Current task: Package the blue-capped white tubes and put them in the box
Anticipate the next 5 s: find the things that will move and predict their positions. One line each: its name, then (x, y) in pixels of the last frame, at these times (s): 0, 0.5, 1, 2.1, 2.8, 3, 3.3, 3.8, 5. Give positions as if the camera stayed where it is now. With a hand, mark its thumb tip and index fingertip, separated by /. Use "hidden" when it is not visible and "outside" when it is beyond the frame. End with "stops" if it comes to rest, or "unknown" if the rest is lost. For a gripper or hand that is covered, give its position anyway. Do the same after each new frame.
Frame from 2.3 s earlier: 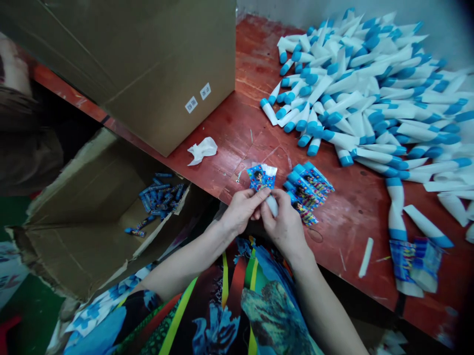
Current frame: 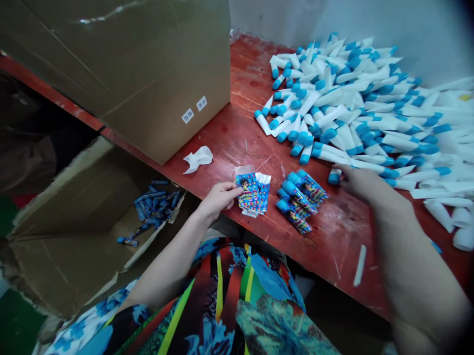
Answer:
blue-capped white tube: (337, 175) (310, 184) (271, 197) hidden (263, 213) (262, 212) (264, 210) (263, 209) (316, 212)
colorful printed blue sleeve: (247, 190) (249, 192) (252, 191) (254, 196) (254, 196) (253, 195) (253, 190) (261, 203) (317, 215)
left hand: (245, 189)/(239, 197) (244, 191)/(241, 201) (254, 189)/(248, 199) (249, 182)/(243, 198) (254, 184)/(246, 200) (259, 187)/(252, 205) (267, 197)/(258, 214) (272, 204)/(264, 217) (268, 211)/(264, 212)

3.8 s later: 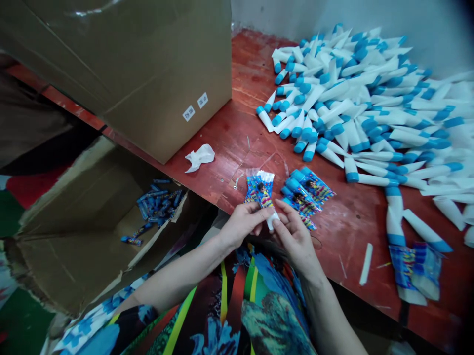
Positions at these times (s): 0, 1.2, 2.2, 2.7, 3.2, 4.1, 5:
blue-capped white tube: (267, 208) (322, 211) (331, 216) stops
colorful printed blue sleeve: (265, 202) (323, 214) (333, 219) stops
blue-capped white tube: (350, 169) (350, 169) (338, 167) (286, 206) (260, 219) (295, 198) (273, 215)
colorful printed blue sleeve: hidden (260, 188) (250, 184) (251, 181) (252, 182) (264, 190) (258, 196)
left hand: (276, 203)/(268, 216) (272, 210)/(268, 211) (248, 186)/(244, 194) (250, 180)/(247, 188) (248, 182)/(246, 190) (271, 199)/(264, 206) (256, 183)/(249, 199)
right hand: (272, 220)/(271, 203) (299, 209)/(303, 203) (330, 160)/(339, 158) (272, 213)/(279, 201) (268, 208)/(251, 207) (265, 200)/(277, 202) (268, 221)/(262, 212)

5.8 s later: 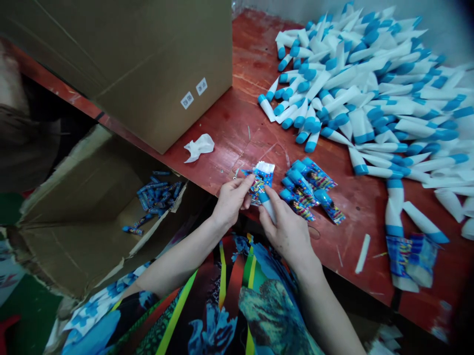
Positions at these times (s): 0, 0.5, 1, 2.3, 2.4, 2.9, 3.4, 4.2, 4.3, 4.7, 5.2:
blue-capped white tube: (267, 205) (268, 198) (262, 195) (335, 195) stops
colorful printed blue sleeve: (258, 186) (252, 173) (260, 191) (337, 198) stops
blue-capped white tube: (358, 162) (358, 162) (358, 162) (358, 162) (359, 157) (345, 169) (323, 173) (279, 180) (278, 181) (279, 179) (273, 192)
left hand: (258, 173)/(253, 191) (264, 180)/(258, 196) (267, 183)/(261, 188) (255, 184)/(248, 188) (254, 183)/(247, 188) (249, 179)/(246, 188) (251, 179)/(250, 189) (257, 176)/(253, 188) (257, 175)/(253, 188) (259, 172)/(252, 189) (250, 169)/(245, 183)
right hand: (261, 208)/(262, 185) (263, 206)/(267, 192) (265, 217)/(265, 195) (366, 158)/(361, 154) (358, 155)/(353, 151) (349, 169)/(348, 163) unknown

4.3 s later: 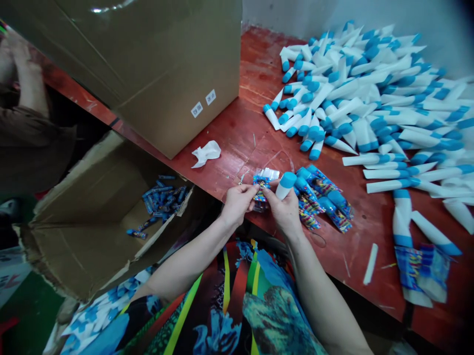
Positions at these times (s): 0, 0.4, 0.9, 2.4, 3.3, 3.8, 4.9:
blue-capped white tube: (285, 187) (287, 186) (280, 198) (268, 201) (271, 198) (273, 202) (297, 234)
colorful printed blue sleeve: (261, 187) (261, 187) (260, 194) (251, 181) (270, 199) (275, 206) (301, 236)
left hand: (263, 181)/(259, 194) (265, 179)/(258, 195) (257, 175)/(251, 189) (264, 184)/(259, 203) (278, 192)/(271, 205) (283, 200)/(273, 224) (258, 186)/(250, 195)
right hand: (263, 187)/(270, 186) (267, 184)/(272, 187) (267, 198)/(269, 185) (265, 212)/(268, 193) (270, 212)/(273, 206) (278, 217)/(277, 210) (355, 152)/(367, 154)

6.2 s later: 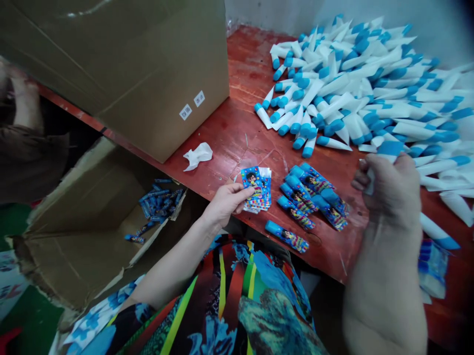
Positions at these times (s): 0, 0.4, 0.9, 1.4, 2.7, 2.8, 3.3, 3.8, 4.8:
blue-capped white tube: (381, 165) (284, 192) (273, 195) hidden (269, 198) (270, 196) (272, 197) (263, 211) (263, 203)
left hand: (259, 188)/(248, 199) (269, 190)/(258, 201) (257, 182)/(254, 201) (249, 179)/(244, 194) (254, 185)/(251, 202) (256, 189)/(250, 209) (258, 185)/(253, 203) (252, 180)/(248, 197) (264, 185)/(257, 204)
right hand: (351, 160)/(367, 161) (263, 193)/(273, 187) (258, 191)/(269, 189) unknown

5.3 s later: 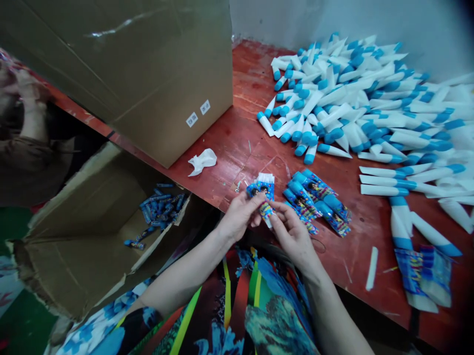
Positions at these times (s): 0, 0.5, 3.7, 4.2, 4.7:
bunch of tubes in colorful sleeves: (313, 203) (313, 203) (140, 216) (163, 212) (163, 212)
left hand: (269, 195)/(265, 199) (271, 197)/(261, 187) (133, 198)/(140, 191) unknown

